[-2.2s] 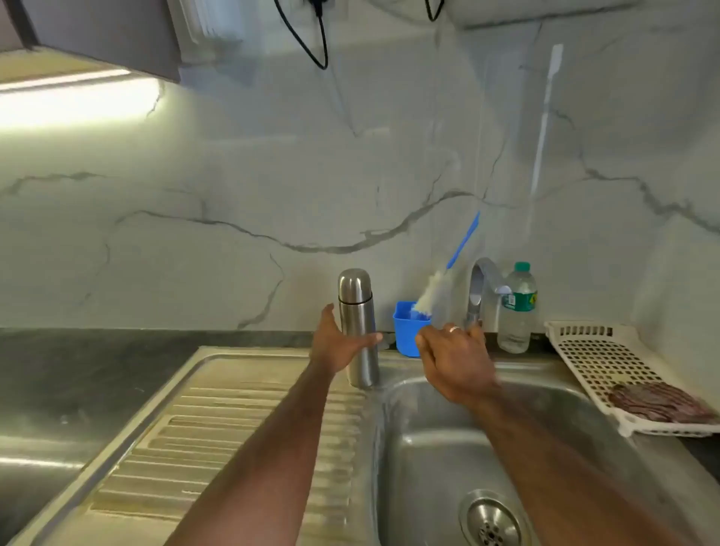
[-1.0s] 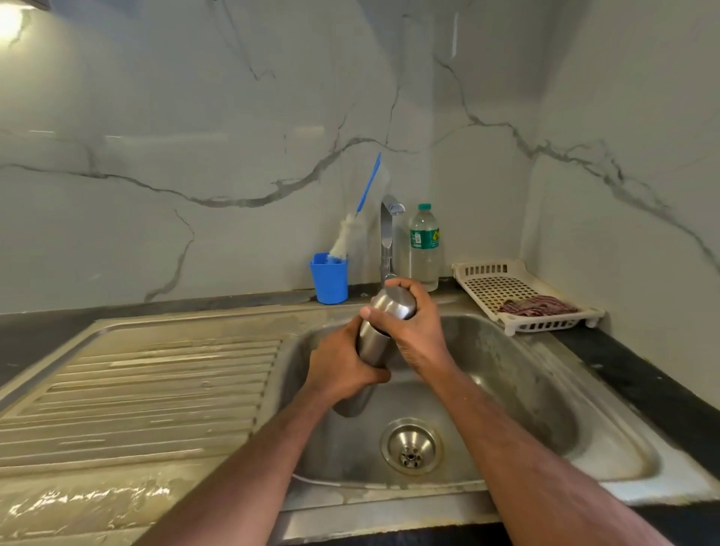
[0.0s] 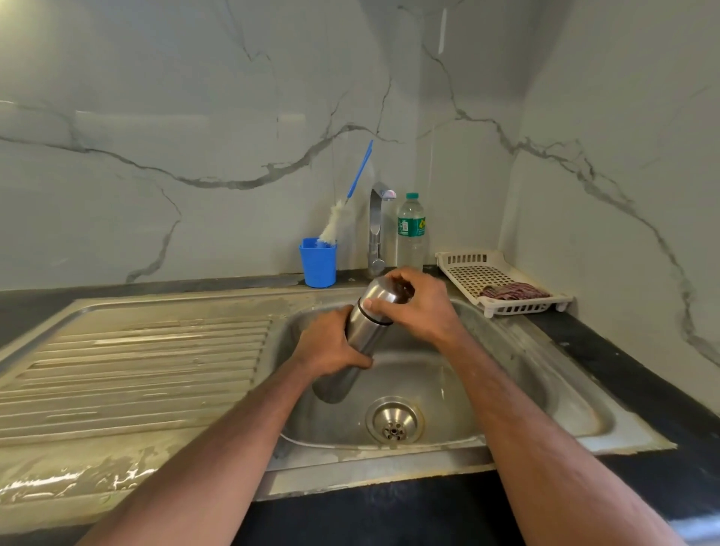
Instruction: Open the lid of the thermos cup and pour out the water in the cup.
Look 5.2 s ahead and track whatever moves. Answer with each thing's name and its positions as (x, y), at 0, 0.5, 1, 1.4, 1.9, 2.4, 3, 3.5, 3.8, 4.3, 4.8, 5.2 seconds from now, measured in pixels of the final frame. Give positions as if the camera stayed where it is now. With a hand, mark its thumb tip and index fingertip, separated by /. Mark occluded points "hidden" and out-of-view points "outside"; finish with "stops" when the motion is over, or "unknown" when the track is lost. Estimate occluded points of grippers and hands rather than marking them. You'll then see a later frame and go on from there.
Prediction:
steel thermos body: (350, 352) (351, 360) (350, 362) (351, 362) (353, 362) (416, 352) (315, 288) (134, 304) (137, 307) (338, 334) (353, 361) (354, 372)
steel thermos cup lid: (382, 298) (388, 309) (386, 306) (390, 307) (395, 298) (516, 308) (390, 307) (246, 342) (235, 346) stops
black thermos stopper: hidden hidden hidden hidden hidden (441, 287) (315, 211) (141, 214) (151, 218) (351, 263) (387, 297) (386, 302)
left hand: (378, 364)/(365, 317) (382, 370)/(365, 320) (379, 369)/(361, 322) (379, 370)/(361, 326) (381, 369)/(362, 325) (444, 365)/(418, 316) (347, 296)/(315, 261) (180, 308)/(132, 266) (183, 310)/(137, 265) (368, 342)/(340, 303) (385, 366)/(360, 333) (378, 386)/(366, 333)
right hand: (367, 303)/(381, 281) (395, 313)/(402, 278) (391, 315)/(410, 278) (395, 321)/(407, 280) (392, 312)/(420, 277) (502, 313)/(533, 292) (378, 320)/(399, 296) (228, 359)/(253, 318) (224, 350)/(249, 312) (405, 275)/(387, 283) (360, 292)/(376, 281) (361, 317)/(364, 302)

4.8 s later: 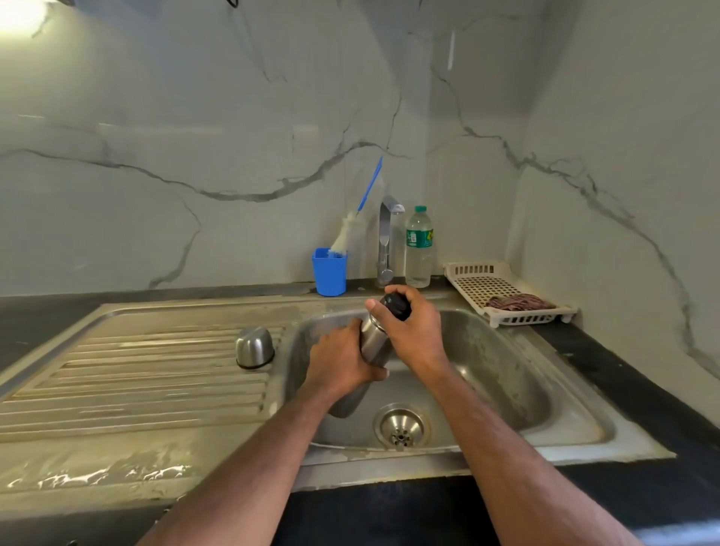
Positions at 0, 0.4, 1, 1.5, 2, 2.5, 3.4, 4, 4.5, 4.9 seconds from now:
steel thermos body: (361, 366) (363, 376) (360, 368) (363, 372) (352, 369) (355, 368) (348, 359) (198, 292) (115, 323) (186, 301)
black thermos stopper: (395, 305) (393, 310) (395, 302) (394, 309) (389, 307) (388, 308) (379, 284) (305, 312) (233, 371) (229, 372)
left hand: (392, 372)/(369, 339) (385, 391)/(374, 339) (393, 375)/(372, 332) (389, 388)/(375, 337) (382, 380)/(365, 332) (383, 378)/(365, 332) (375, 372)/(354, 328) (237, 299)/(196, 265) (159, 330)/(115, 290) (224, 317)/(186, 276)
right hand: (369, 300)/(384, 290) (370, 324)/(373, 310) (369, 305)/(397, 291) (374, 309)/(400, 286) (375, 310)/(409, 287) (389, 320)/(407, 292) (375, 293)/(407, 267) (291, 325)/(325, 291) (217, 384)/(240, 336) (269, 355)/(288, 324)

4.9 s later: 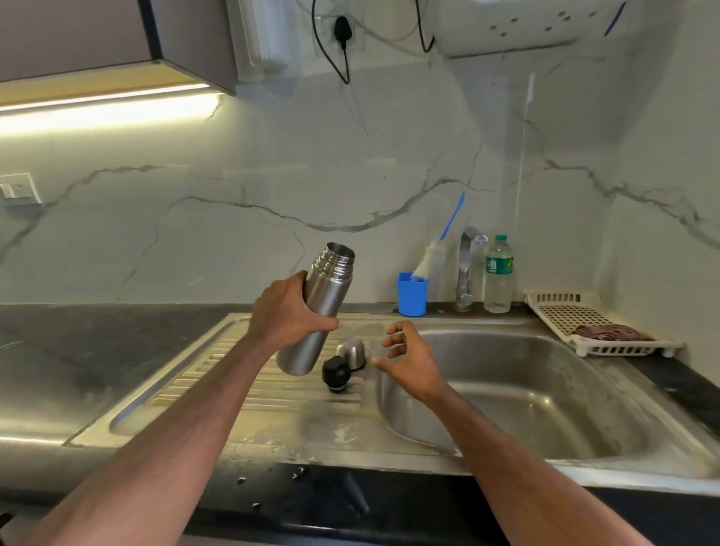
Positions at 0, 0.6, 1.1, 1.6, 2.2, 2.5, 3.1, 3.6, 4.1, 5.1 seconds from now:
steel thermos body: (315, 311) (464, 340) (465, 358) (465, 364) (462, 363) (459, 363) (457, 362) (457, 363) (457, 361) (455, 354)
left hand: (342, 325)/(315, 292) (492, 358)/(465, 324) (487, 380)/(465, 343) (480, 385)/(474, 346) (475, 384)/(475, 346) (474, 385)/(474, 346) (471, 384)/(473, 346) (470, 385)/(473, 348) (465, 381)/(472, 347) (459, 374)/(470, 341)
right hand: (371, 360)/(386, 336) (603, 389)/(589, 381) (606, 397)/(597, 375) (606, 406)/(596, 381) stops

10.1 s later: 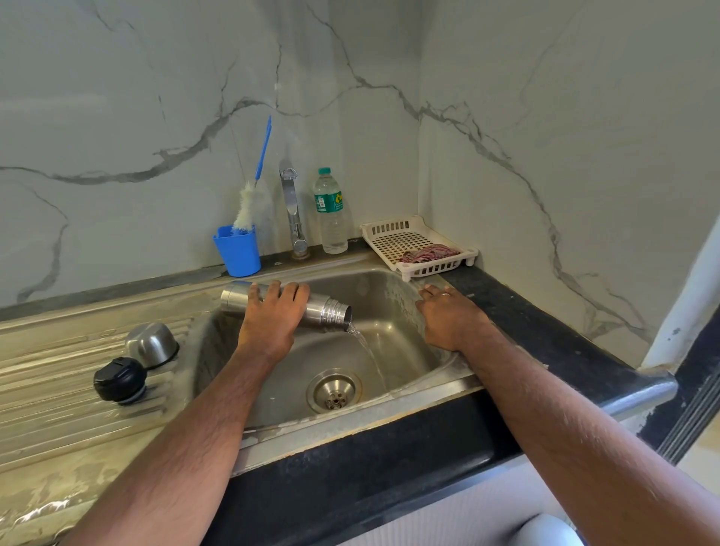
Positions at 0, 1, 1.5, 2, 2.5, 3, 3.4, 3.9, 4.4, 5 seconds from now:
steel thermos body: (286, 306) (284, 302) (284, 301) (283, 298) (283, 296) (302, 295) (304, 292) (291, 291) (285, 291) (163, 208)
left hand: (289, 333)/(299, 290) (285, 330)/(298, 287) (286, 330)/(298, 286) (282, 331)/(297, 288) (279, 334)/(297, 289) (295, 333)/(319, 292) (295, 331)/(319, 287) (288, 327)/(306, 280) (309, 305)/(277, 273) (197, 224)/(153, 191)
right hand: (428, 326)/(419, 303) (427, 327)/(419, 305) (428, 327)/(419, 304) (427, 327)/(418, 303) (427, 326)/(420, 305) (428, 327)/(420, 305) (430, 327)/(421, 306) (431, 328)/(421, 306) (404, 301)/(389, 293) (302, 188)/(295, 188)

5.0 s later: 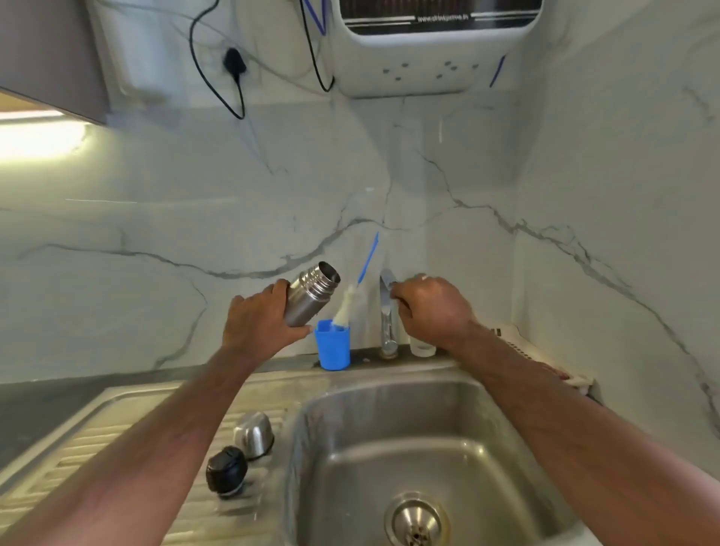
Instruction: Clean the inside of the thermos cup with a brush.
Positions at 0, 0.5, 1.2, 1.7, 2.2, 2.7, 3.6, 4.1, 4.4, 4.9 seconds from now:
steel thermos body: (288, 311) (257, 323) (266, 341) (253, 341) (241, 326) (316, 345) (319, 353) (314, 364) (323, 373) (348, 398)
blue and white bottle brush: (350, 297) (348, 297) (347, 285) (360, 271) (390, 244) (501, 310) (429, 363) (420, 385) (422, 388) (425, 400)
left hand: (311, 326)/(283, 296) (271, 330)/(270, 304) (275, 351)/(279, 327) (266, 352)/(266, 325) (257, 335)/(256, 308) (334, 367)/(325, 330) (331, 383)/(341, 341) (311, 395)/(332, 358) (326, 408)/(342, 365) (354, 427)/(366, 375)
right hand: (407, 303)/(399, 301) (371, 259)/(356, 259) (366, 252)/(361, 250) (387, 243)/(384, 238) (439, 238)/(438, 238) (579, 312)/(570, 323) (487, 368)/(492, 386) (469, 393)/(474, 414) (468, 389)/(482, 408) (450, 400)/(453, 413)

